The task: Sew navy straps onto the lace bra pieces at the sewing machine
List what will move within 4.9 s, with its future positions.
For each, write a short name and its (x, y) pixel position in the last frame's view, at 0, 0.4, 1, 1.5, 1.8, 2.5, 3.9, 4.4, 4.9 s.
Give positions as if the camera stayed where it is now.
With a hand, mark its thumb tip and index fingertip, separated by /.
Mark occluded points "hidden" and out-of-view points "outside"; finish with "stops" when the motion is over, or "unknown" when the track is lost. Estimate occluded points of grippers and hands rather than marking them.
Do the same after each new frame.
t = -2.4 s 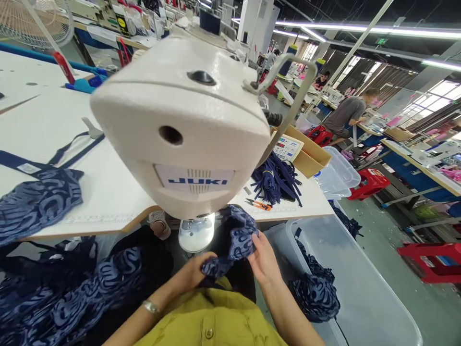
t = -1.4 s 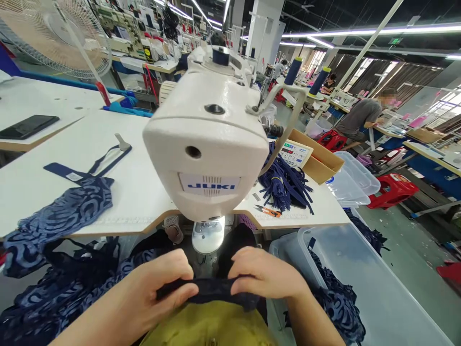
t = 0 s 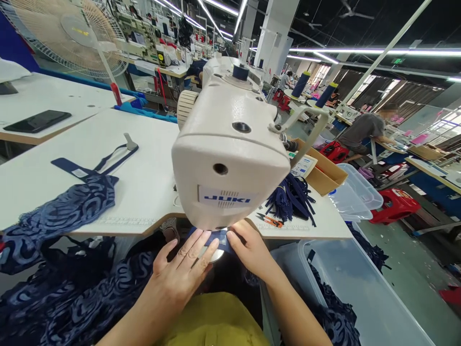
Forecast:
navy lace bra piece: (222, 244) (218, 242) (217, 240) (219, 243) (229, 249) (219, 270) (224, 274) hidden hidden
left hand: (207, 263)/(219, 244) (203, 261)/(215, 239) (205, 261)/(214, 239) (207, 264)/(211, 239) (208, 265)/(213, 242) (151, 254)/(153, 251) (190, 263)/(213, 243) unknown
right hand: (230, 235)/(222, 235) (227, 231)/(220, 236) (227, 231)/(224, 240) (228, 234)/(224, 226) (235, 238)/(236, 247) (243, 249)/(241, 253) (228, 227)/(225, 226) (286, 203)/(282, 204) (294, 205)/(295, 204)

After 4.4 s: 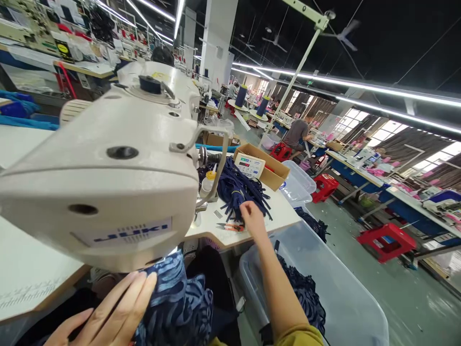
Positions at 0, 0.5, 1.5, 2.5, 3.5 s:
navy lace bra piece: hidden hidden (170, 320) (171, 308) (173, 295)
navy strap with slider: hidden hidden (179, 262) (197, 247) (204, 249)
right hand: (242, 208)/(239, 209) (252, 208)/(253, 206) (179, 248)/(184, 247) (180, 254)/(187, 253) (173, 258)/(178, 262)

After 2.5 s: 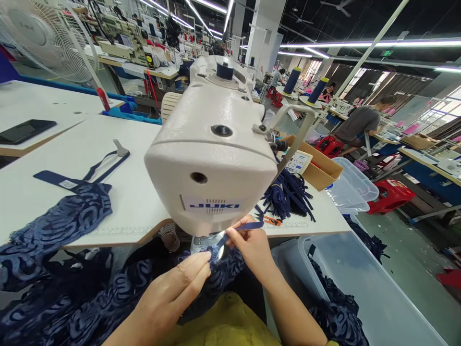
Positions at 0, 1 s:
navy lace bra piece: (220, 272) (222, 262)
left hand: (192, 286)/(210, 271) (195, 278)/(220, 265)

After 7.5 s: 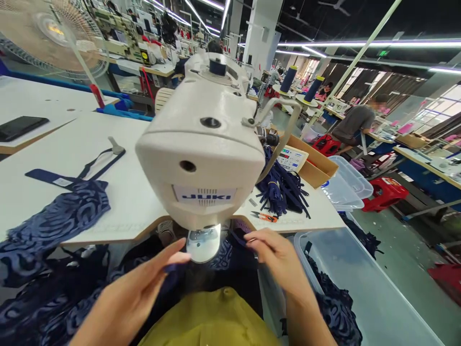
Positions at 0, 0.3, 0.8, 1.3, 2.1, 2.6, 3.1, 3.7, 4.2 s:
navy lace bra piece: (212, 264) (210, 274) (210, 277) (208, 278) (204, 288) (208, 279) (196, 279) (198, 280) (201, 282)
navy strap with slider: (241, 237) (224, 256) (216, 259) (215, 261) (215, 265) (215, 269) (213, 262) (238, 261) (239, 279)
left hand: (172, 270)/(179, 241) (208, 266)/(209, 262) (204, 275)/(211, 272) (200, 275)/(209, 274) (200, 276)/(212, 270) (201, 290)/(206, 297) (202, 280)/(196, 280) (209, 273)/(209, 273) (207, 277)/(208, 277)
right hand: (253, 242)/(246, 240) (219, 261)/(214, 256) (219, 261)/(215, 258) (216, 263)/(216, 262) (218, 264)/(213, 268) (217, 264)/(213, 269) (221, 257)/(217, 256) (221, 272)/(219, 269) (216, 275)/(219, 279)

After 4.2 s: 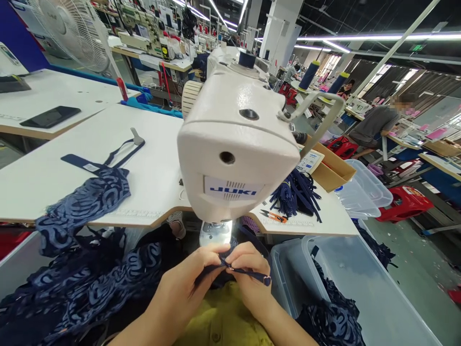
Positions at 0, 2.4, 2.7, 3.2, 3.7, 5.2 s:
navy lace bra piece: (213, 273) (210, 230) (225, 259) (223, 269) (225, 270) (226, 245)
navy strap with slider: (251, 274) (230, 229) (234, 231) (239, 242) (251, 256) hidden
left hand: (219, 269)/(220, 269) (214, 258)/(226, 245) (219, 255)/(222, 240) (217, 260)/(221, 255) (218, 265)/(223, 252) (213, 251)/(227, 235)
right hand: (228, 267)/(231, 272) (229, 233)/(235, 238) (231, 241)/(234, 253) (228, 255)/(229, 249) (232, 257)/(234, 262) (230, 214)/(227, 219)

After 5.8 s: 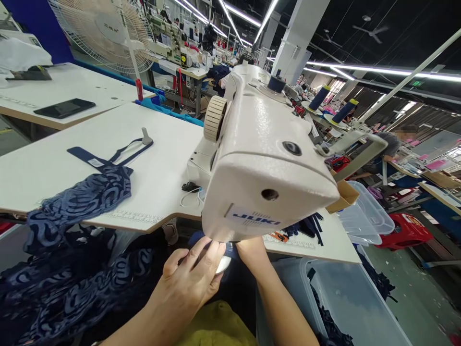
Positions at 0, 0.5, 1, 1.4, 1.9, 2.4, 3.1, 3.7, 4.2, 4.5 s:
navy lace bra piece: (229, 264) (231, 264) (228, 258) (232, 261) (222, 270) (213, 283) (214, 284) (193, 314) (241, 295) (235, 294)
navy strap with slider: hidden hidden hidden hidden (246, 246) (233, 297) (236, 294) hidden hidden hidden
left hand: (219, 264)/(228, 249) (219, 264)/(228, 250) (217, 263)/(224, 248) (217, 265)/(229, 249) (218, 271)/(218, 250) (196, 276)/(207, 275) (197, 277)/(208, 279) unknown
right hand: (230, 223)/(225, 213) (231, 223)/(225, 212) (230, 224)/(223, 214) (231, 226)/(222, 218) (238, 254)/(236, 253) (229, 309)/(216, 318) (230, 308)/(218, 316) (204, 267)/(201, 271) (247, 265)/(249, 282) (243, 255)/(237, 272)

